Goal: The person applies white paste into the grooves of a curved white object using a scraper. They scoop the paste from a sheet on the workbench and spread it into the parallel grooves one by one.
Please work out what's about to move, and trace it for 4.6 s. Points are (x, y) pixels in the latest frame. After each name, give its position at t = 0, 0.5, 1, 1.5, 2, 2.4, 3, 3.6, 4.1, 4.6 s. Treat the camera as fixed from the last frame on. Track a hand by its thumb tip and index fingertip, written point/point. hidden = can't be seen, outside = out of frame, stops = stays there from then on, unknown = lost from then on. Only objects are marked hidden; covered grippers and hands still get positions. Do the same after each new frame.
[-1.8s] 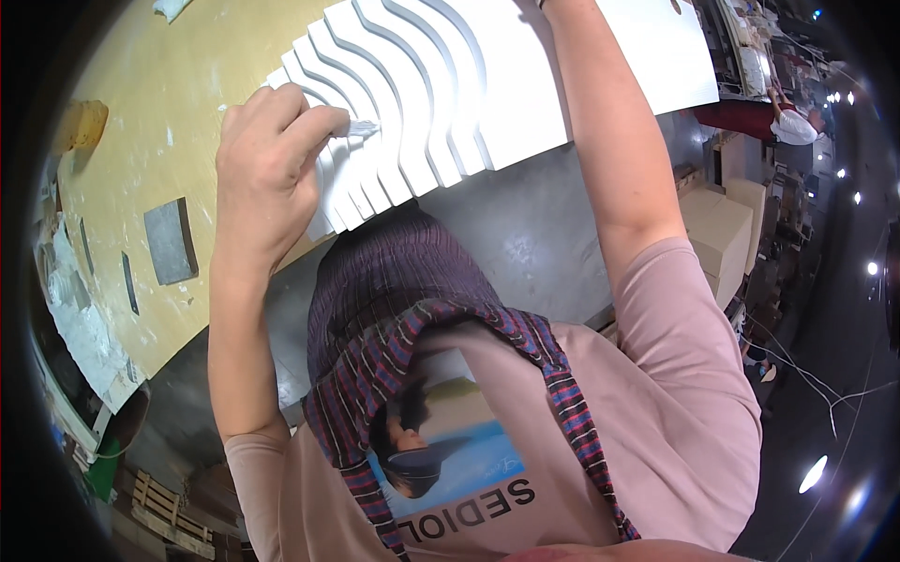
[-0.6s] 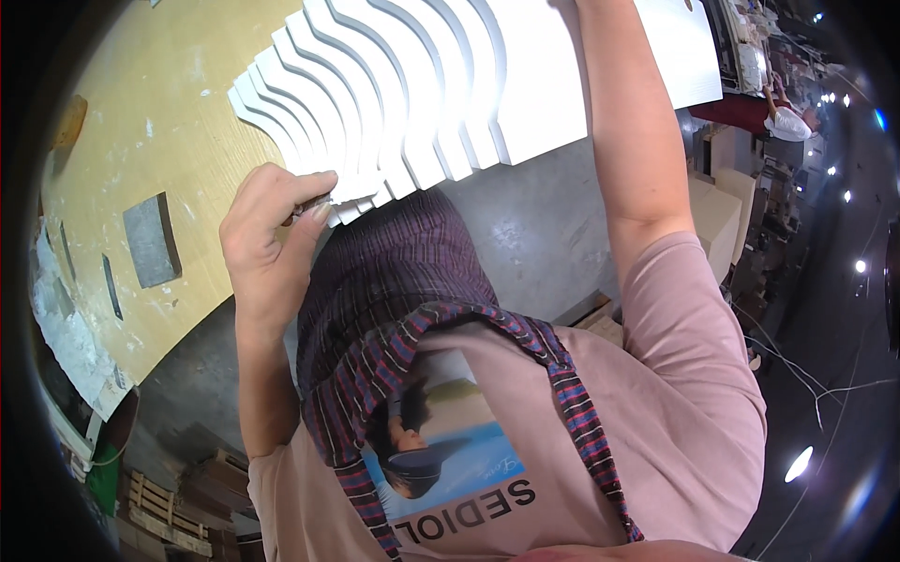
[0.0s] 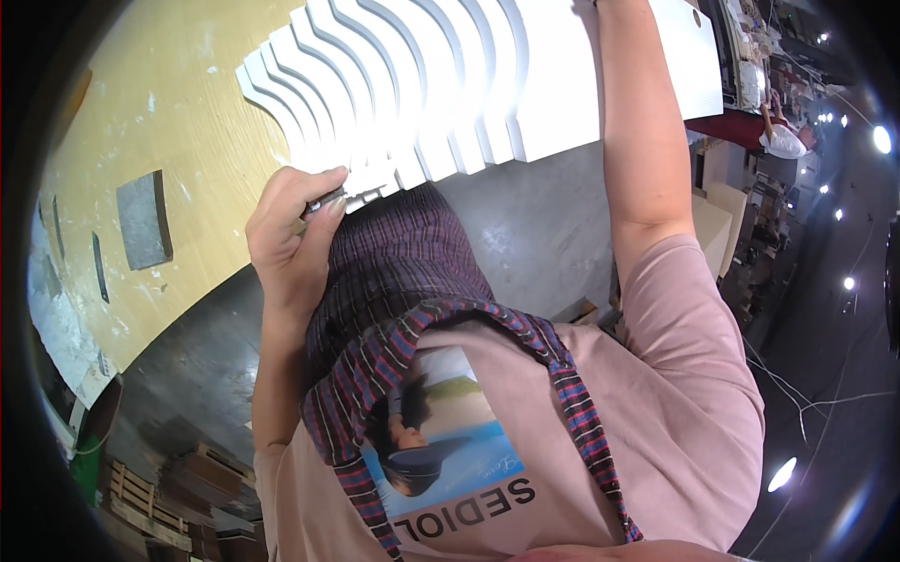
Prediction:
small metal scraper blade: (357, 187) (356, 187) (372, 198) (368, 196) (365, 177) (380, 211) (332, 208) (338, 212) (329, 209) (331, 216)
left hand: (334, 201)/(336, 171) (332, 198)/(335, 170) (348, 216)/(355, 189) (336, 204)/(349, 181) (334, 196)/(346, 177) (344, 220)/(357, 198) (313, 225)/(310, 204) (319, 229)/(319, 208) (312, 229)/(312, 208) (312, 233)/(313, 209)

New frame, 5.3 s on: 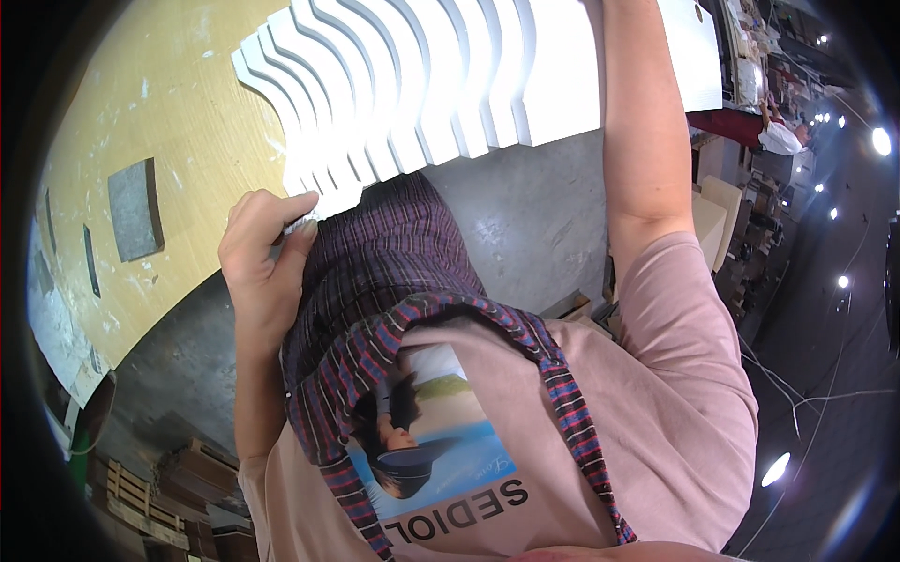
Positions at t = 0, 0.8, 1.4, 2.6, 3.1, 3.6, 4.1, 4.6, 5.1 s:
small metal scraper blade: (329, 205) (330, 193) (335, 200) (327, 188) (332, 196) (328, 184) (326, 190) (334, 191) (334, 183)
left hand: (309, 224)/(311, 198) (302, 212)/(309, 187) (302, 216)/(312, 192) (307, 206)/(317, 184) (301, 213)/(309, 194) (299, 199)/(309, 183) (300, 207)/(309, 185) (304, 199)/(314, 186) (306, 198)/(313, 183)

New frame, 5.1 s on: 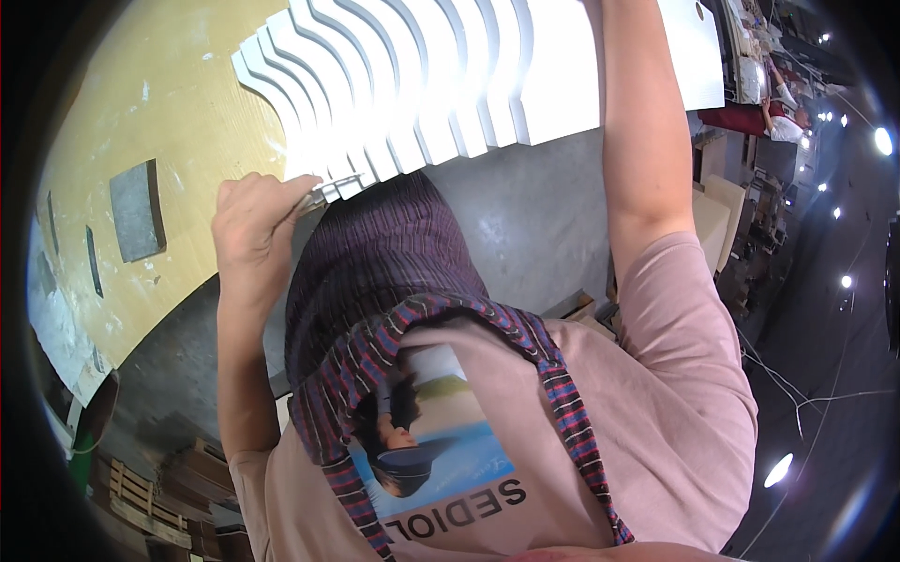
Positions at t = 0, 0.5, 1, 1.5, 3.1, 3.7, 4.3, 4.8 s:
small metal scraper blade: (332, 184) (328, 183) (323, 189) (332, 187) (122, 205) (65, 343) (71, 325) (72, 337)
left hand: (305, 199)/(311, 184) (302, 199)/(311, 184) (301, 207)/(310, 175) (311, 207)/(321, 176) (131, 235)/(132, 219) (65, 361)/(65, 358) (74, 342)/(72, 340) (77, 349)/(77, 347)

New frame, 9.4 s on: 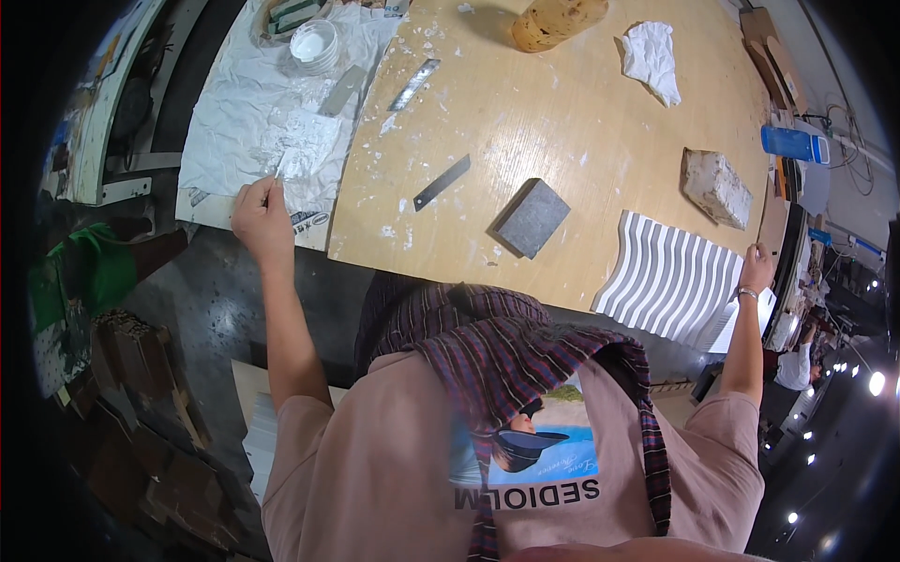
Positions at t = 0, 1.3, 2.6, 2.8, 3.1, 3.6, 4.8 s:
small metal scraper blade: (283, 164) (295, 165) (284, 166) (280, 168) (298, 155) (473, 127) (612, 233)
left hand: (276, 183)/(274, 178) (289, 184)/(288, 177) (276, 187)/(278, 176) (269, 190)/(270, 179) (285, 170)/(284, 160) (454, 162)/(448, 144) (605, 245)/(601, 244)

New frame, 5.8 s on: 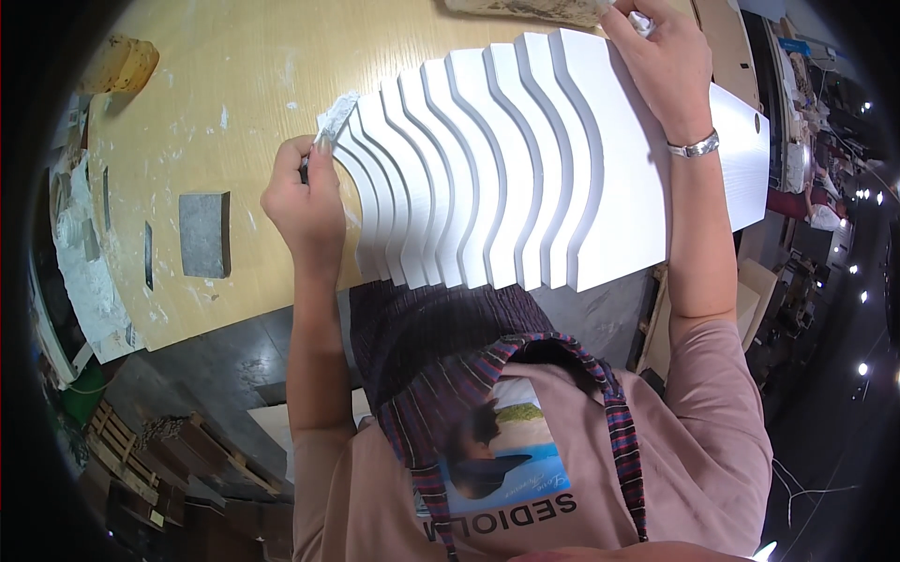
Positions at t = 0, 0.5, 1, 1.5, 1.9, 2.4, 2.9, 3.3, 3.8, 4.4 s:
small metal scraper blade: (335, 119) (337, 122) (333, 119) (339, 124) (334, 119) (335, 119) (343, 133) (367, 165) (396, 158) (400, 149)
left hand: (320, 143)/(326, 148) (323, 144)/(333, 150) (321, 141)/(332, 148) (323, 145)/(333, 151) (321, 140)/(330, 145) (319, 140)/(329, 146) (321, 157)/(333, 164) (348, 188)/(357, 196) (375, 181)/(383, 189) (373, 171)/(381, 180)

